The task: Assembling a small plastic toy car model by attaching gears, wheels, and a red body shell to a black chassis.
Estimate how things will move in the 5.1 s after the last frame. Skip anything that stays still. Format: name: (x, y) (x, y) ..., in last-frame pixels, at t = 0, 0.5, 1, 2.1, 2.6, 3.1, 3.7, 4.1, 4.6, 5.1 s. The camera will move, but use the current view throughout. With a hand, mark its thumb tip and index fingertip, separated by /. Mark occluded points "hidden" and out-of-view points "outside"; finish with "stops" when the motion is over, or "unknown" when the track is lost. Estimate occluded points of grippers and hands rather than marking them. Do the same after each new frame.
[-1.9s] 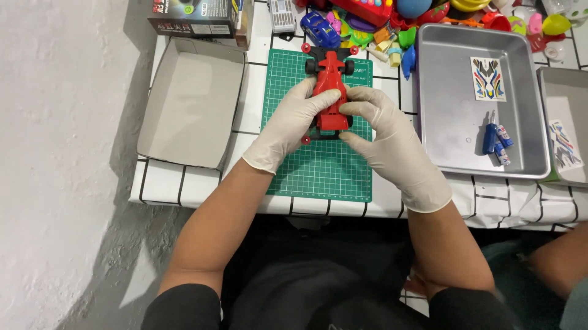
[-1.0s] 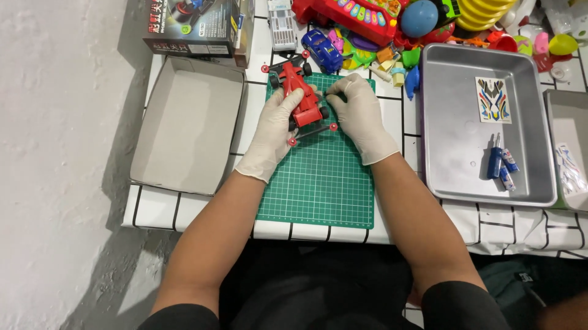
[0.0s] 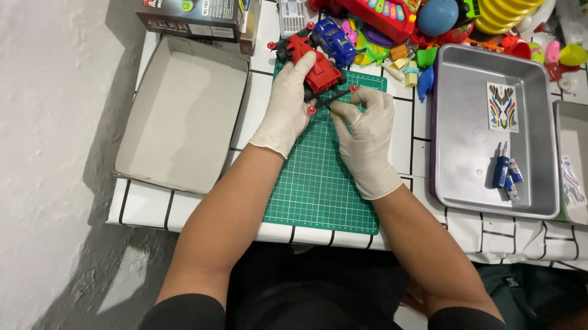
red toy race car with black chassis: (312, 70) (313, 73) (314, 76) (316, 79) (318, 82) (323, 87) (336, 130) (326, 137) (326, 137) (201, 101)
left hand: (310, 54)/(312, 53) (312, 58)/(314, 62) (314, 61)/(321, 67) (316, 64)/(320, 70) (318, 66)/(324, 73) (327, 70)/(327, 76) (359, 133)/(344, 122) (335, 161)/(324, 138) (332, 162)/(320, 133) (194, 108)/(190, 84)
right hand: (337, 105)/(335, 102) (332, 104)/(335, 108) (329, 105)/(332, 112) (331, 99)/(334, 94) (340, 100)/(329, 103) (349, 128)/(343, 121) (339, 174)/(355, 140) (325, 176)/(342, 154) (324, 180)/(341, 147) (187, 140)/(198, 90)

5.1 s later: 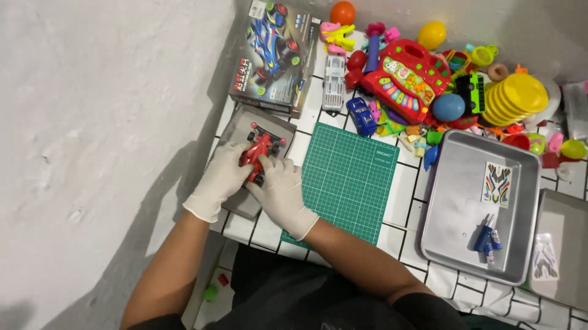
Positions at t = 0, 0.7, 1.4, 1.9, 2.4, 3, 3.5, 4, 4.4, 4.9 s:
red toy race car with black chassis: (259, 156) (344, 192) (344, 192) (344, 192) (344, 192) (344, 192) (344, 192) (344, 192) (449, 244) outside
gray cardboard box tray: (253, 162) (252, 166) (344, 186) (347, 184) (347, 184) (347, 184) (348, 184) (354, 184) (470, 244) outside
colorful striped sticker sheet: (497, 183) (497, 183) (497, 183) (500, 182) (492, 182) (466, 194) (354, 189) (365, 191) (473, 258) outside
left hand: (255, 165)/(254, 147) (216, 166)/(213, 165) (310, 192)/(306, 188) (484, 188)/(495, 164) (487, 184)/(502, 156) (474, 179)/(487, 167) (360, 170)/(368, 154) (326, 170)/(323, 161) (451, 212)/(447, 196) outside
right hand: (248, 188)/(260, 157) (272, 179)/(280, 190) (375, 198)/(373, 200) (486, 207)/(511, 193) (473, 215)/(499, 194) (486, 198)/(495, 189) (373, 204)/(373, 205) (377, 213)/(376, 218) (469, 294)/(464, 297) outside

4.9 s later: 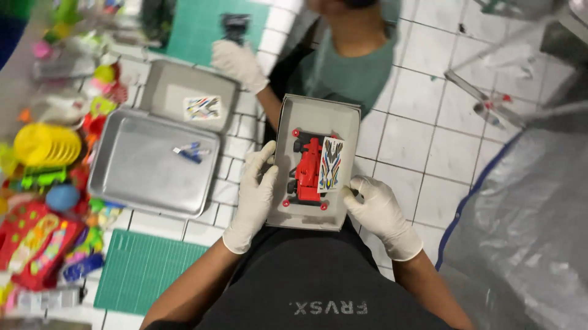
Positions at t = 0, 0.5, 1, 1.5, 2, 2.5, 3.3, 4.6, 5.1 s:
red toy race car with black chassis: (309, 170) (500, 172) outside outside outside outside outside hidden hidden
gray cardboard box tray: (313, 163) (513, 169) outside outside outside outside outside hidden hidden
colorful striped sticker sheet: (330, 165) (524, 178) outside outside outside outside outside hidden hidden
left hand: (275, 169)/(271, 143) (483, 152)/(491, 129) (587, 122)/outside outside outside outside outside (520, 180)/(488, 186) (405, 223)/(381, 230)
right hand: (343, 190)/(352, 197) (512, 206)/(510, 218) outside outside outside outside outside (529, 181)/(517, 184) (411, 219)/(402, 224)

